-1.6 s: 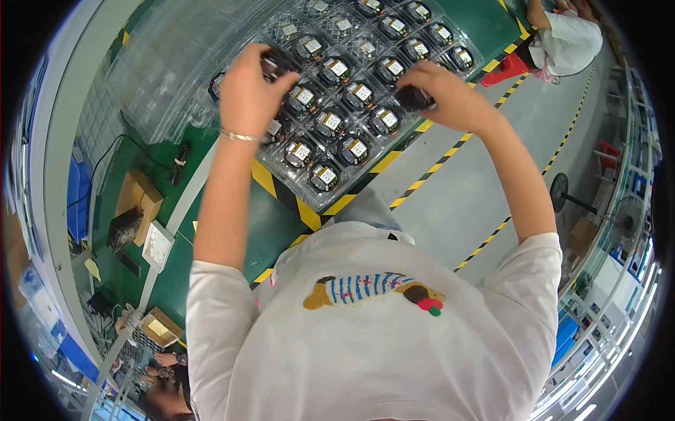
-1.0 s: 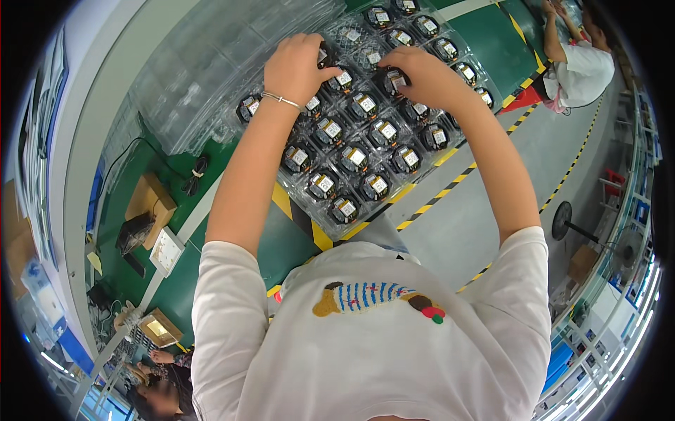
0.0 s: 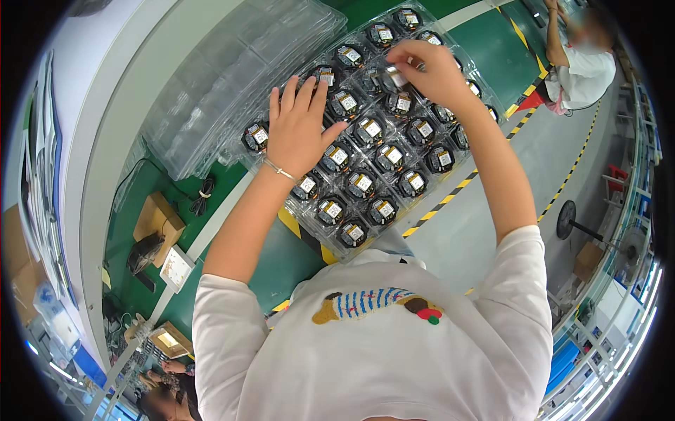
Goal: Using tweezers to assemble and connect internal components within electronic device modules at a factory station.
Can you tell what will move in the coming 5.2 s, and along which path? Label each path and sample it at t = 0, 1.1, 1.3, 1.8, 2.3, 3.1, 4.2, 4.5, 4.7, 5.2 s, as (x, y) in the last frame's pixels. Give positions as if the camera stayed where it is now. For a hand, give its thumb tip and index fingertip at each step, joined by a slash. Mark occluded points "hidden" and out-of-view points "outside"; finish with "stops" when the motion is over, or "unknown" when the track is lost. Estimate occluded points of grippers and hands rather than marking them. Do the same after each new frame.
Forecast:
round black watch module: (393, 77) (377, 78) stops
round black watch module: (489, 115) (489, 115) (489, 115) (489, 116) (485, 113) (474, 87) (473, 71) (448, 62) (450, 62) (448, 52)
left hand: (341, 121)/(325, 82) (397, 103)/(402, 80) (413, 134)/(415, 100) (449, 122)/(451, 99) (446, 116)/(441, 95) (430, 95)/(420, 72) (421, 77)/(414, 58) (412, 73)/(399, 51) (400, 69)/(388, 48) (398, 57)/(396, 46)
right hand: (401, 64)/(392, 55) (458, 177)/(465, 165) (452, 173)/(463, 160) (459, 141)/(477, 133) (479, 119)/(496, 105) (473, 98)/(484, 82) (470, 85)/(478, 60) (451, 76)/(456, 52) (453, 77)/(456, 50) (449, 68)/(452, 42)

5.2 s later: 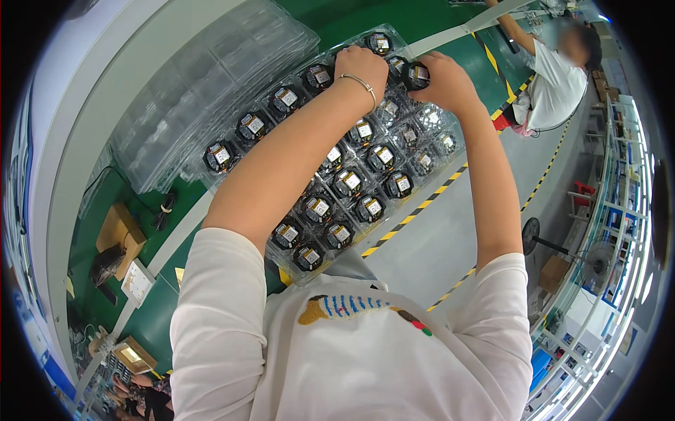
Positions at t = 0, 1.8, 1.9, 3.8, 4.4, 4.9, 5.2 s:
round black watch module: (417, 76) hidden hidden (247, 280) (243, 267) (231, 274) (231, 274)
round black watch module: hidden hidden hidden (217, 320) (177, 301) (182, 327) (175, 330)
left hand: (366, 79)/(365, 68) (207, 277)/(179, 275) (202, 277)/(175, 272) (226, 321)/(207, 315) (171, 301)/(174, 293) (179, 327)/(181, 321) (173, 331)/(172, 323)
right hand: (416, 92)/(422, 67) (212, 264)/(193, 238) (212, 261)/(195, 236) (257, 288)/(248, 274) (250, 274)/(239, 258) (200, 292)/(191, 293) (190, 301)/(185, 305)

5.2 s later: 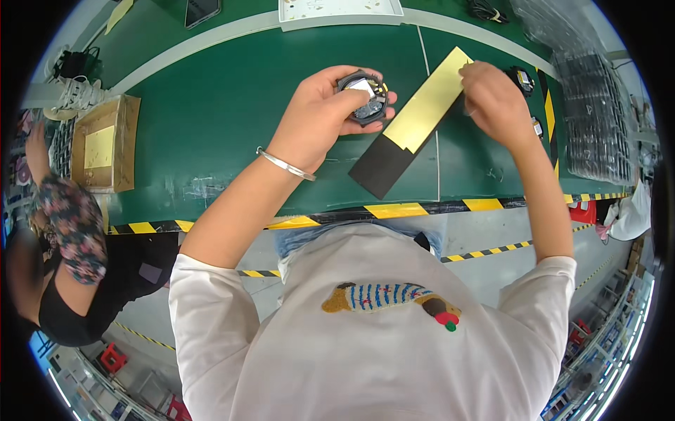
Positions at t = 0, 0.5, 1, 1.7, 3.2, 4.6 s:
round black watch module: (363, 98) (350, 85) (357, 94) (369, 160) (348, 90) (348, 96)
metal tweezers: (465, 89) (406, 71) (404, 50) (447, 100) (420, 71) (405, 115)
left hand: (369, 90)/(379, 80) (361, 74)/(369, 69) (368, 84)/(377, 83) (363, 165)/(372, 156) (356, 81)/(362, 69) (345, 75)/(372, 75)
right hand: (472, 91)/(468, 83) (377, 92)/(380, 82) (386, 64)/(390, 59) (445, 92)/(434, 96) (438, 69)/(425, 65) (391, 118)/(407, 116)

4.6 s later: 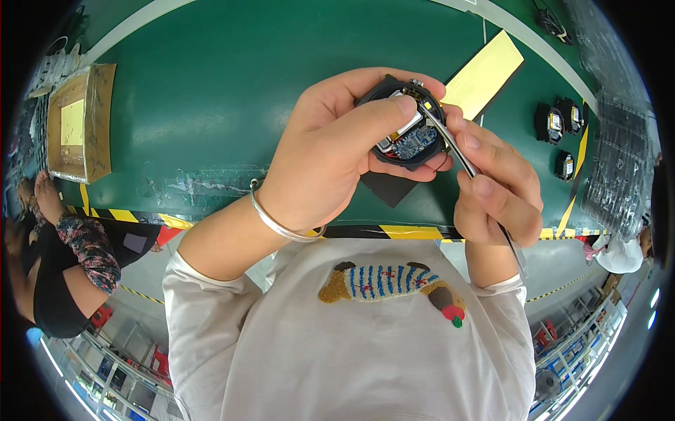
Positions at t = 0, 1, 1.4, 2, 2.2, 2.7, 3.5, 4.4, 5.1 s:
round black watch module: (404, 123) (388, 104) (331, 77) (328, 68) stops
round black watch module: (551, 123) (551, 123) (552, 123) (472, 112) (414, 96) (405, 111) (408, 127) (406, 196) (402, 107)
metal tweezers: (475, 179) (557, 209) (560, 120) (475, 81) (474, 91) (492, 127) (499, 28) (491, 141) (519, 125)
left hand: (406, 90)/(435, 89) (411, 93)/(422, 81) (326, 80)/(339, 45) (448, 142)/(455, 78) (413, 94)/(430, 67) (421, 102)/(432, 83) (427, 120)/(432, 115) (400, 204)/(405, 193) (415, 103)/(427, 76)
right hand: (450, 163)/(473, 174) (554, 184)/(568, 176) (539, 133)/(566, 120) (462, 137)/(496, 85) (425, 130)/(460, 74) (439, 115)/(452, 107) (455, 27)/(462, 27) (464, 144)/(466, 135) (519, 125)/(511, 106)

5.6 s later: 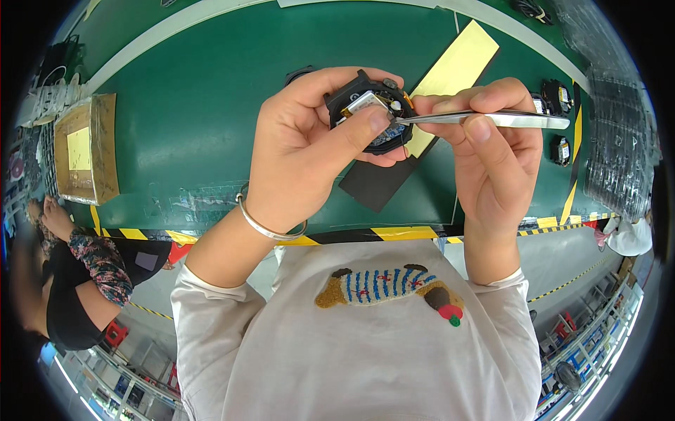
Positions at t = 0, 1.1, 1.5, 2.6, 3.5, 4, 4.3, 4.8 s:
metal tweezers: (483, 118) (435, 180) (425, 178) (498, 161) (519, 154) (427, 175) (439, 177) (432, 178)
right hand: (480, 121)/(473, 99) (408, 177)/(419, 174) (402, 170)/(412, 170) (422, 128)/(422, 103) (524, 133)/(478, 107) (402, 156)/(416, 159) (407, 158)/(429, 167) (413, 177)/(434, 194)

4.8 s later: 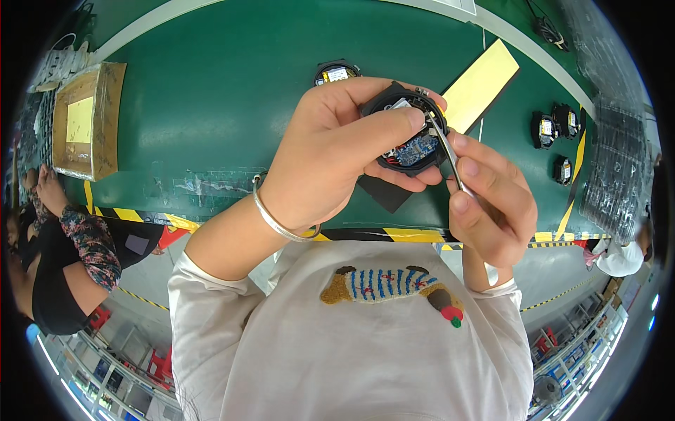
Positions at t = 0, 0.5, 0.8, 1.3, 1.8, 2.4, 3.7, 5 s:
round black watch module: (406, 129) (402, 130) (403, 130) (397, 125) (397, 126) (398, 127) (390, 113) hidden
round black watch module: (544, 129) (544, 129) (544, 129) (544, 129) (544, 129) (544, 129) (544, 129) (501, 107)
metal tweezers: (462, 184) (464, 185) (466, 183) (465, 184) (458, 193) (460, 191) (478, 195) (514, 103)
left hand: (410, 103)/(434, 104) (408, 107)/(429, 106) (420, 118)/(433, 107) (416, 112)/(428, 99) (415, 109)/(428, 101) (419, 112)/(429, 102) (412, 98)/(422, 88) (408, 95)/(409, 35)
right hand: (443, 181)/(464, 199) (440, 178)/(469, 195) (441, 174)/(469, 190) (441, 174)/(464, 189) (438, 181)/(455, 193) (436, 181)/(461, 191) (456, 175)/(479, 193) (481, 131)/(517, 95)

